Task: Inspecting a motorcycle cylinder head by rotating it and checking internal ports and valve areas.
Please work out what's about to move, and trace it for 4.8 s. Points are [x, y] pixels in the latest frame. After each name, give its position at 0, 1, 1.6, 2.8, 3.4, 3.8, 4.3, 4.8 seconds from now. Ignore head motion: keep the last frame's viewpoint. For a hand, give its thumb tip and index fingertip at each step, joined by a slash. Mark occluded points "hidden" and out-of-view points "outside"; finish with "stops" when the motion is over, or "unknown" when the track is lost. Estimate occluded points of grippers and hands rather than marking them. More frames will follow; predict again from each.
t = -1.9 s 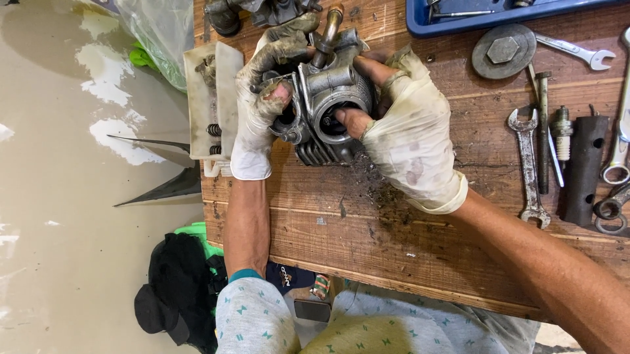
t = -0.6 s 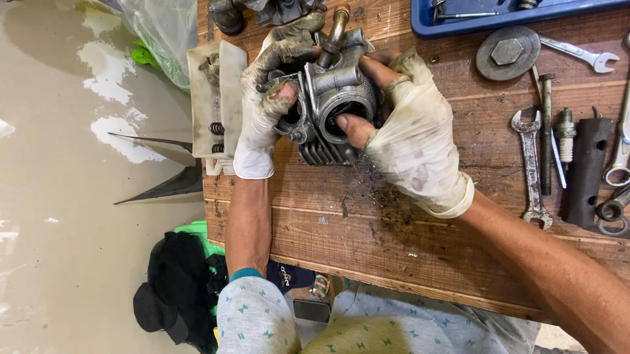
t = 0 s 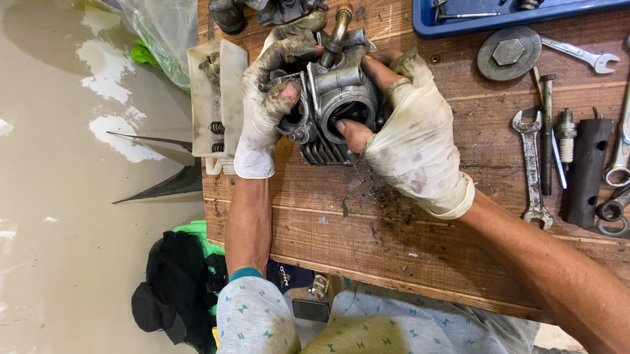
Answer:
right hand: [343, 129]/[367, 57] [358, 132]/[372, 59] [380, 113]/[367, 62] [365, 122]/[366, 111] [373, 121]/[370, 109] [373, 121]/[370, 108] stops

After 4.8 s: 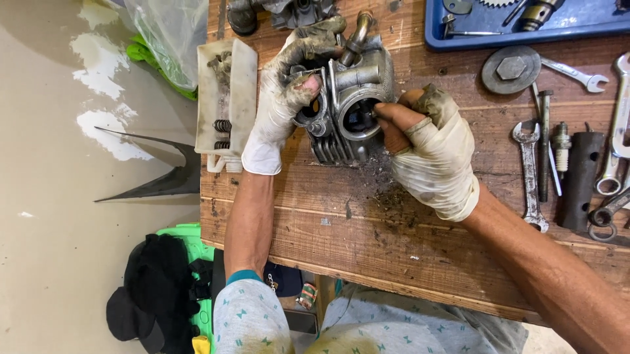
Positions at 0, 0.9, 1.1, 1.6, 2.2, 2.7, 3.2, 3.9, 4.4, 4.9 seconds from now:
right hand: [390, 121]/[383, 106] [392, 123]/[382, 104] [389, 125]/[378, 105] [389, 137]/[364, 115] [396, 138]/[364, 114] [399, 131]/[382, 109] [392, 148]/[359, 117] [399, 123]/[388, 103] [381, 110]/[377, 99] [384, 110]/[376, 99]

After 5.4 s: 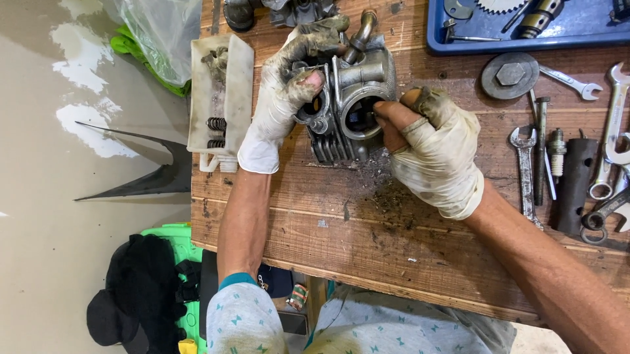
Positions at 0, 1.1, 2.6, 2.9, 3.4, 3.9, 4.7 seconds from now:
right hand: [387, 111]/[382, 100] [369, 140]/[359, 116] [367, 145]/[361, 115] [364, 146]/[355, 120] [368, 146]/[357, 120] [377, 142]/[366, 117] [376, 144]/[362, 118]

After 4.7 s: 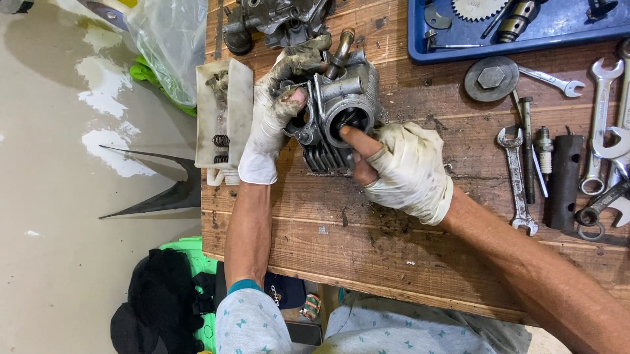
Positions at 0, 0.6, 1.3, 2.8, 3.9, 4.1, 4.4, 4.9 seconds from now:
left hand: [304, 92]/[324, 64] [306, 93]/[324, 64] [305, 93]/[325, 65] [304, 94]/[326, 66] [321, 91]/[330, 64] [321, 97]/[330, 66] [318, 100]/[330, 62] [318, 102]/[332, 63]
right hand: [365, 151]/[348, 128] [365, 152]/[350, 128] [371, 148]/[359, 122] [368, 151]/[352, 127] [367, 159]/[350, 133] [367, 165]/[348, 140] [369, 168]/[360, 148] [367, 165]/[361, 149]

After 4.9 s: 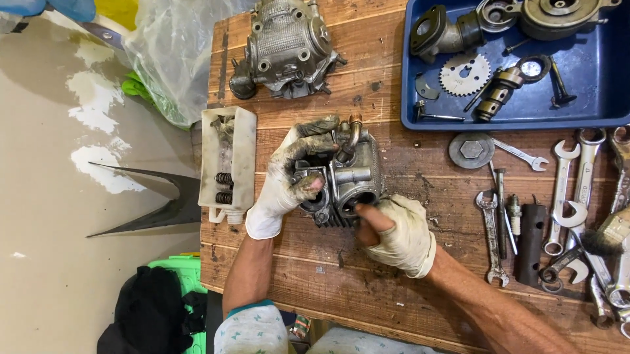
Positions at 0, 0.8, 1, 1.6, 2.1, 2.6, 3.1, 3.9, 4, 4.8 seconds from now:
left hand: [327, 187]/[337, 144] [329, 189]/[339, 144] [329, 187]/[337, 143] [327, 189]/[338, 146] [325, 182]/[334, 143] [322, 181]/[334, 143] [325, 186]/[333, 143] [343, 226]/[346, 173] [345, 225]/[347, 176] [354, 266]/[330, 168]
right hand: [363, 217]/[357, 200] [366, 221]/[365, 205] [366, 222]/[362, 204] [369, 219]/[366, 203] [363, 216]/[359, 194] [368, 216]/[354, 196] [367, 220]/[353, 198] [379, 228]/[376, 217] [382, 225]/[383, 223] [383, 236]/[395, 237]

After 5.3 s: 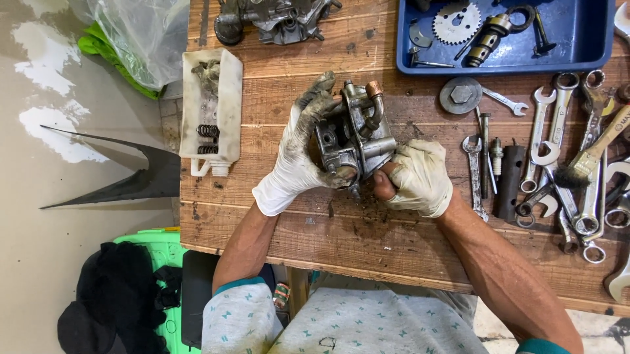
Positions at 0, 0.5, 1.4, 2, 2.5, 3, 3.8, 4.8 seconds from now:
left hand: [357, 178]/[332, 92] [361, 183]/[331, 103] [317, 160]/[301, 104] [332, 136]/[322, 104] [316, 149]/[304, 124] [315, 148]/[292, 133] [343, 119]/[310, 96] [319, 160]/[295, 135]
right hand: [378, 175]/[390, 175] [393, 173]/[395, 171] [375, 207]/[415, 162] [363, 205]/[413, 162] [369, 186]/[404, 133] [370, 166]/[383, 105] [526, 35]/[524, 13] unknown

